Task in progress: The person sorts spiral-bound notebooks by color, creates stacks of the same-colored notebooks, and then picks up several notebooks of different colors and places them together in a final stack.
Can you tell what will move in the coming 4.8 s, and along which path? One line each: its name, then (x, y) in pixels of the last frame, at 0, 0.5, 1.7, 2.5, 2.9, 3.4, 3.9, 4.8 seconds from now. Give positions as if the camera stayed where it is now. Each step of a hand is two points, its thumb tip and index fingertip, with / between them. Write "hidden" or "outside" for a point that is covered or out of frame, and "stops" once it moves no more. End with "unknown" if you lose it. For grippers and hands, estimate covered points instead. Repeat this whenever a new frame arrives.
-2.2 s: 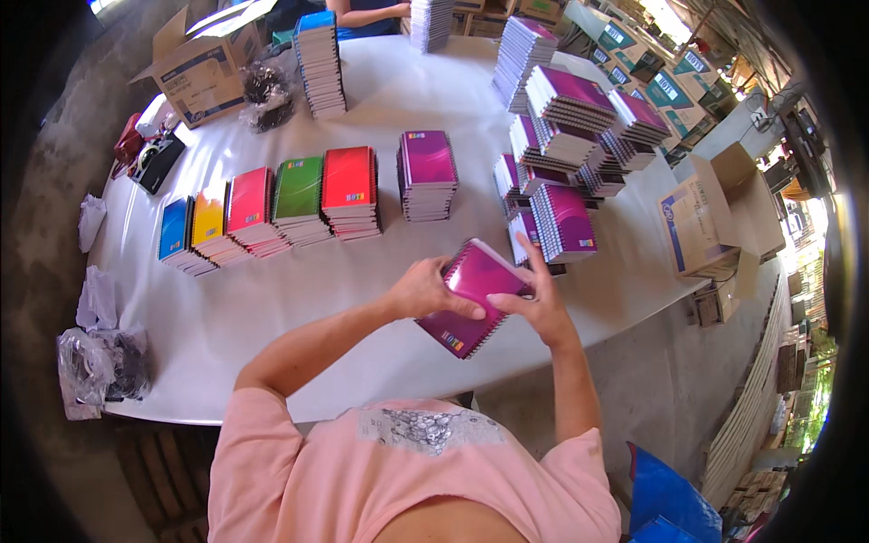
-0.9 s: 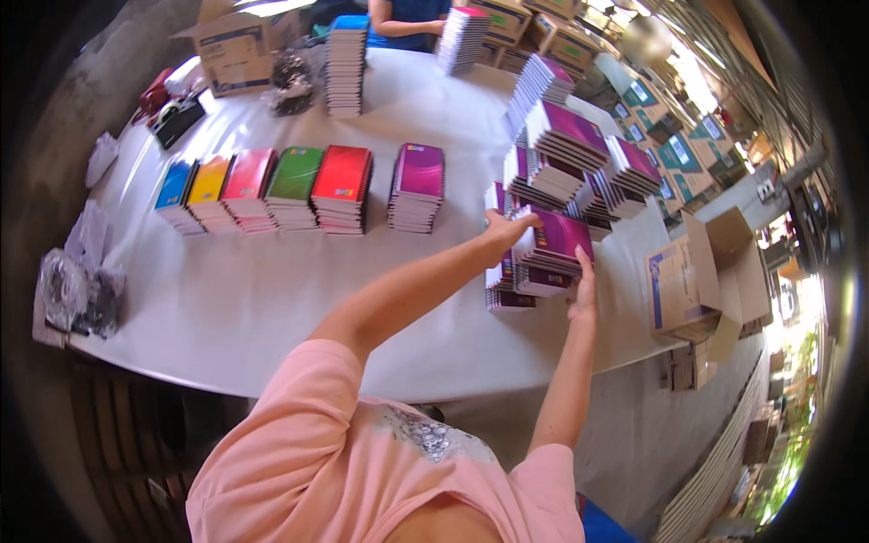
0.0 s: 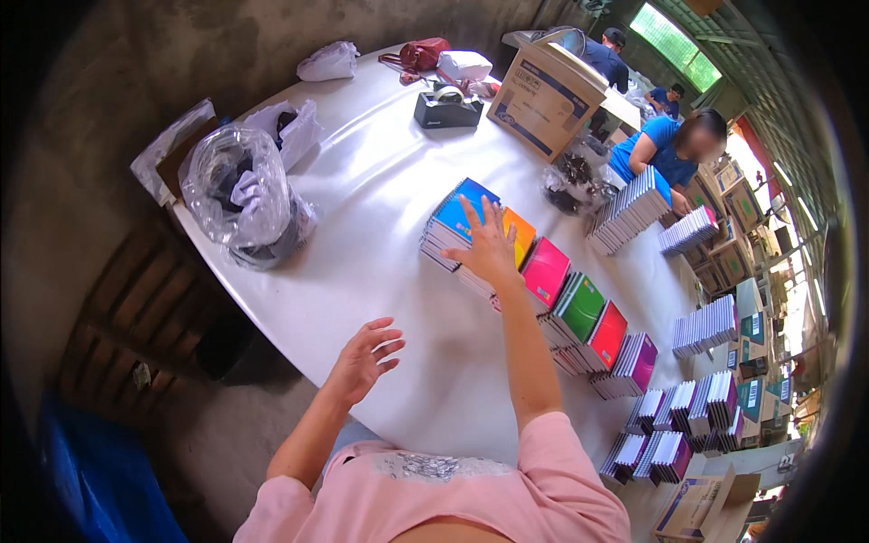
multicolored notebook bundle: (464, 208) (469, 205) (432, 293) (444, 321) (461, 332) (492, 351) (501, 364) (524, 408)
yellow spiral notebooks: (517, 233) (517, 233) (488, 263) (443, 325) hidden hidden hidden hidden
pink spiral notebooks: (546, 269) (546, 269) (546, 269) (553, 258) (459, 330) (489, 353) (499, 364) hidden
green spiral notebooks: (581, 305) (581, 305) (581, 305) (581, 305) (581, 305) (577, 301) (605, 290) (534, 403)
left hand: (381, 333)/(392, 324) (394, 249)/(424, 262) (418, 275)/(436, 277) (438, 308)/(450, 304) (448, 329)/(460, 313) (478, 356)/(492, 336) (490, 363)/(500, 348) (515, 403)/(525, 391)
right hand: (453, 252)/(470, 203) (472, 220)/(479, 201) (496, 304)/(503, 276) (552, 280)/(560, 256) (466, 386)/(472, 330) (561, 327)/(578, 300) (607, 307)/(615, 299) (586, 361)/(601, 329)

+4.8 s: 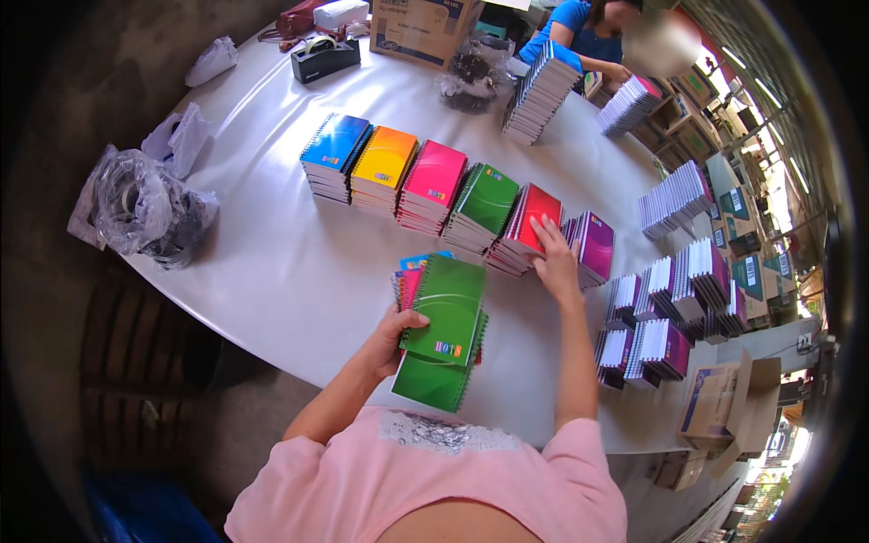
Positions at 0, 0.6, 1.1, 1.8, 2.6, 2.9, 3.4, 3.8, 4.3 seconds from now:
multicolored notebook bundle: (441, 323) (474, 346) (499, 340) (555, 349) (539, 348) (536, 352) (691, 361) (690, 338) (683, 336)
green spiral notebooks: (445, 315) (451, 342) (479, 346) hidden hidden hidden hidden hidden hidden
red spiral notebook: (536, 217) (490, 347) (511, 338) hidden hidden hidden hidden hidden hidden
left hand: (426, 320)/(445, 304) (446, 337)/(470, 321) (472, 315)/(494, 315) (536, 369)/(550, 306) (531, 371)/(527, 320) (529, 370)/(522, 329) (677, 373)/(668, 333) (692, 340)/(672, 331) (690, 343)/(656, 339)
right hand: (527, 259)/(532, 219) (539, 315)/(519, 295) (603, 300)/(607, 294) (537, 379)/(579, 333) (523, 363)/(550, 337) (525, 362)/(551, 345) (677, 386)/(685, 363) (698, 348)/(687, 339) (692, 342)/(682, 337)

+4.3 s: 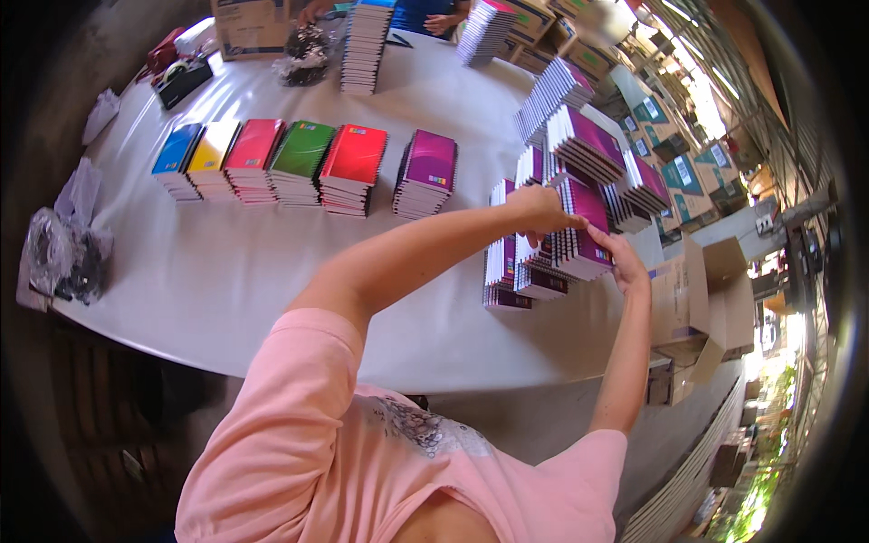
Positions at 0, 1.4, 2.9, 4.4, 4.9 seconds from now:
multicolored notebook bundle: (178, 148) (146, 148) (159, 252) (243, 267) (226, 292)
yellow spiral notebooks: (213, 145) (213, 145) (196, 262) hidden hidden
pink spiral notebooks: (255, 144) (255, 144) (248, 160) (245, 270) (226, 296)
green spiral notebooks: (303, 149) (303, 149) (303, 149) (303, 133) (220, 254)
left hand: (586, 228)/(541, 236) (131, 225)/(161, 215) (165, 262)/(183, 243) (247, 268)/(268, 262) (235, 253)/(270, 260)
right hand: (593, 229)/(583, 230) (170, 171)/(172, 150) (284, 176)/(266, 145) (312, 150)/(317, 135) (261, 199)/(249, 220)

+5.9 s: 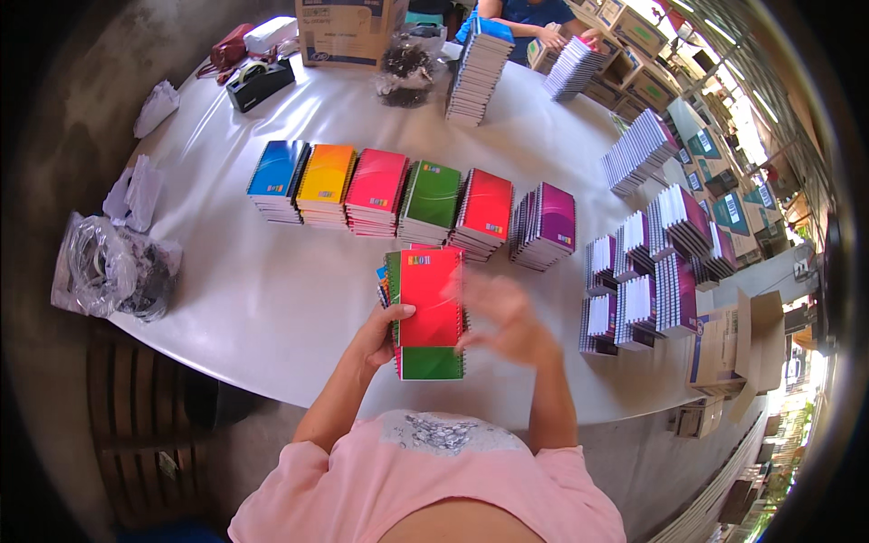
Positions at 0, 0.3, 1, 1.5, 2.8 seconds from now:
multicolored notebook bundle: (429, 310) (452, 316) (519, 333) (511, 346) (503, 346)
green spiral notebooks: (430, 360) (452, 362) hidden hidden hidden
red spiral notebook: (430, 296) (461, 303) hidden hidden hidden
left hand: (412, 309)/(423, 288) (438, 311)/(444, 295) (496, 373)/(504, 298) (502, 373)/(484, 298) (502, 375)/(492, 311)
right hand: (459, 338)/(457, 290) (552, 259)/(562, 245) (510, 368)/(530, 317) (496, 377)/(538, 327) (492, 363)/(512, 332)

